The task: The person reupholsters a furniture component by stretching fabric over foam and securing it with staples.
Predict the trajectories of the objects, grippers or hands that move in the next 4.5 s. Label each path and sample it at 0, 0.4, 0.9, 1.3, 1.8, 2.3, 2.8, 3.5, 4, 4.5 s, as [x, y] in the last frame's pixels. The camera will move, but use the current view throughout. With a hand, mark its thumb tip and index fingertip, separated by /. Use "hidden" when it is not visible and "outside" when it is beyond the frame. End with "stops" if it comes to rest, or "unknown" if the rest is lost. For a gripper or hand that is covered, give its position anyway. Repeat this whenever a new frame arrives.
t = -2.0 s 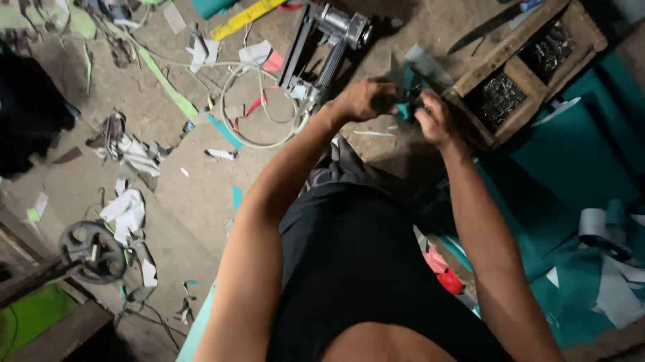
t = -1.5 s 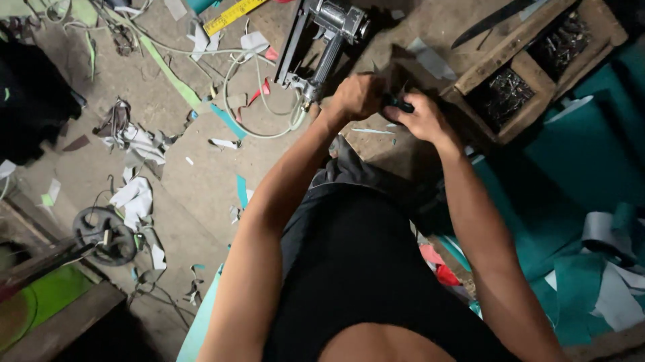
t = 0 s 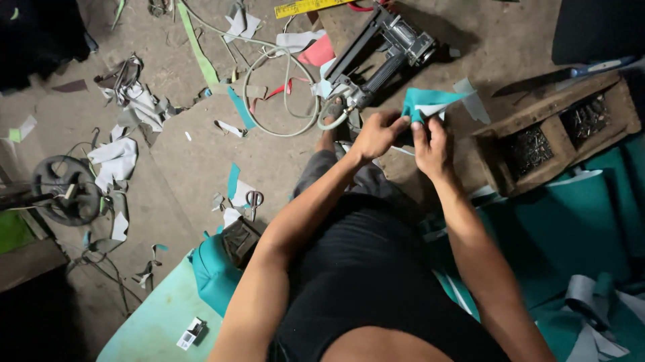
small part wrapped in teal fabric: [425, 106] [415, 105] [425, 105] [415, 107] [405, 110] [418, 110] [421, 119] [421, 117] [435, 121] [433, 141]
left hand: [408, 119]/[408, 124] [396, 118]/[394, 126] [397, 125]/[398, 110] [398, 129]/[409, 120] [392, 135]/[392, 122] [389, 132]/[397, 115] [388, 132]/[396, 125] [398, 134]/[399, 111] [409, 130]/[411, 125] [413, 137]/[409, 136]
right hand: [415, 124]/[417, 129] [404, 117]/[411, 124] [400, 124]/[408, 125] [397, 128]/[419, 106] [394, 127]/[404, 118] [407, 123]/[443, 112] [393, 138]/[401, 121] [406, 129]/[408, 130] [417, 126]/[417, 129] [411, 152]/[430, 158]

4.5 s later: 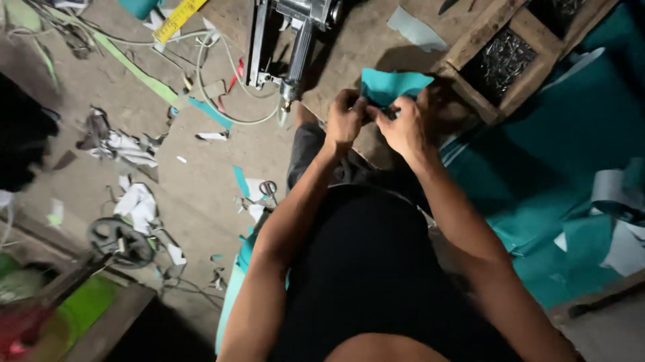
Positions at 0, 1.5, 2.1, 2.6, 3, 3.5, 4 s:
small part wrapped in teal fabric: [389, 90] [370, 88] [361, 92] [361, 96] [361, 92] [361, 97] [356, 94]
pneumatic staple gun: [290, 36] [290, 36] [294, 51] [335, 138] [342, 130] [317, 149] [337, 161]
left hand: [365, 97]/[363, 94] [357, 93]/[358, 78] [299, 62]/[274, 27] [324, 168]/[323, 155] [332, 159]/[328, 150] [311, 180]/[310, 166] [330, 189]/[330, 166]
right hand: [370, 112]/[394, 110] [369, 100]/[376, 94] [365, 103]/[374, 102] [367, 104]/[371, 102] [369, 104]/[375, 101] [368, 118]/[370, 106] [365, 107]/[365, 102]

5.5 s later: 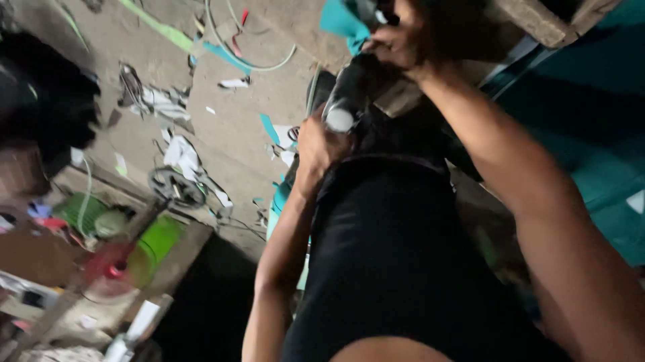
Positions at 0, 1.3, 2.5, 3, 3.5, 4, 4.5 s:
small part wrapped in teal fabric: [353, 24] [414, 47] [401, 71] [399, 72] [389, 65] stops
pneumatic staple gun: [347, 99] outside stops
left hand: [345, 130]/[339, 108] [389, 86]/[374, 57] [379, 118]/[400, 99] [397, 97]/[397, 87] [379, 98]/[395, 74] [406, 85]/[397, 74] [396, 87]/[391, 69]
right hand: [365, 46]/[373, 36] [442, 67]/[449, 32] [428, 92]/[417, 70] [415, 107]/[415, 87] [422, 81]/[416, 71] [403, 112]/[415, 92] [417, 79]/[420, 68]

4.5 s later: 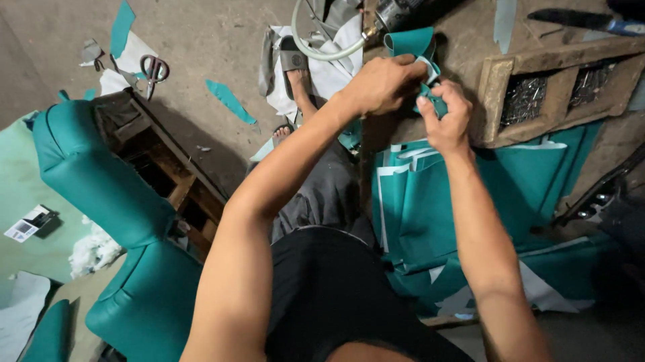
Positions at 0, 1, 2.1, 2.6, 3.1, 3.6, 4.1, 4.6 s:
small part wrapped in teal fabric: [419, 70] [413, 93] [407, 99] [405, 104] [402, 103] [407, 109] stops
pneumatic staple gun: [395, 10] hidden [344, 133] [309, 151] [321, 163] [331, 163] [359, 156] [359, 145]
right hand: [421, 101]/[430, 96] [399, 115]/[411, 122] [398, 118]/[409, 119] [389, 132]/[399, 116] [383, 128]/[396, 121] [396, 126]/[402, 122] [398, 123]/[406, 129] [394, 131]/[405, 124]

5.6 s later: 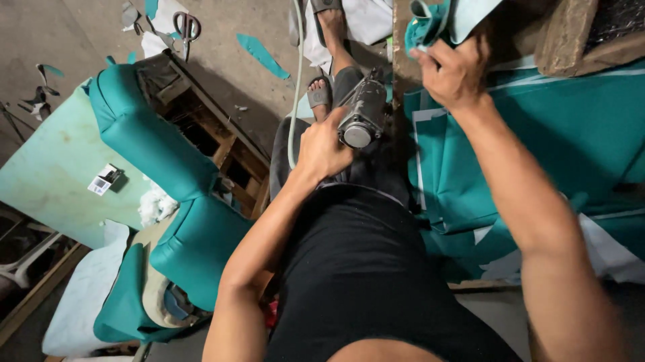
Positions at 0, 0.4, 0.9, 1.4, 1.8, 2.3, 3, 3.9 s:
small part wrapped in teal fabric: [435, 24] [434, 30] [438, 26] [427, 23] [425, 18] [424, 23] [423, 19] [429, 7]
pneumatic staple gun: [363, 113] [366, 116] [374, 2] [366, 5] [366, 5] [352, 38] [390, 85] [348, 51]
left hand: [345, 145]/[345, 111] [344, 146]/[347, 111] [409, 54]/outside [401, 56]/[391, 13] [397, 54]/[396, 29] [349, 87]/[327, 56] [367, 126]/[368, 101] [335, 93]/[327, 72]
right hand: [414, 50]/[427, 47] [423, 45]/[434, 49] [437, 37]/[442, 36] [419, 52]/[423, 43] [419, 38]/[430, 39] [420, 36]/[438, 49] [420, 35]/[434, 42] [425, 44]/[432, 34]

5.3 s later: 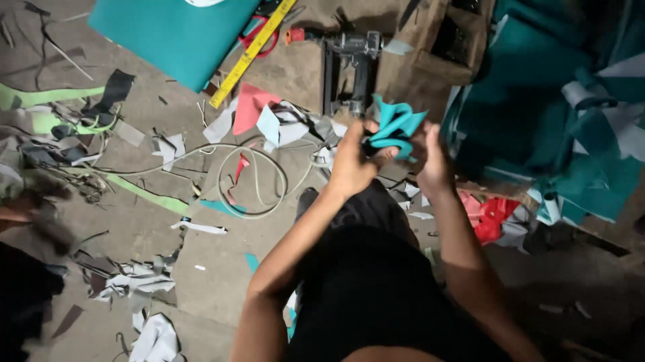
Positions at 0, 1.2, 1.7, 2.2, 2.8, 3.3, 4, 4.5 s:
small part wrapped in teal fabric: [395, 131] [479, 127] [486, 112] [502, 79] [508, 72] [466, 68] [456, 88] [425, 112]
left hand: [400, 154]/[379, 132] [508, 139]/[490, 138] [495, 92]/[494, 87] [528, 100]/[513, 37] [500, 104]/[500, 57] [456, 86]/[460, 67] [454, 96]/[456, 73] [414, 116]/[411, 105]
right hand: [424, 132]/[421, 125] [475, 158]/[469, 162] [477, 136]/[471, 114] [491, 82]/[495, 83] [475, 90]/[487, 75] [448, 93]/[444, 98] [427, 115]/[443, 123] [410, 136]/[413, 138]

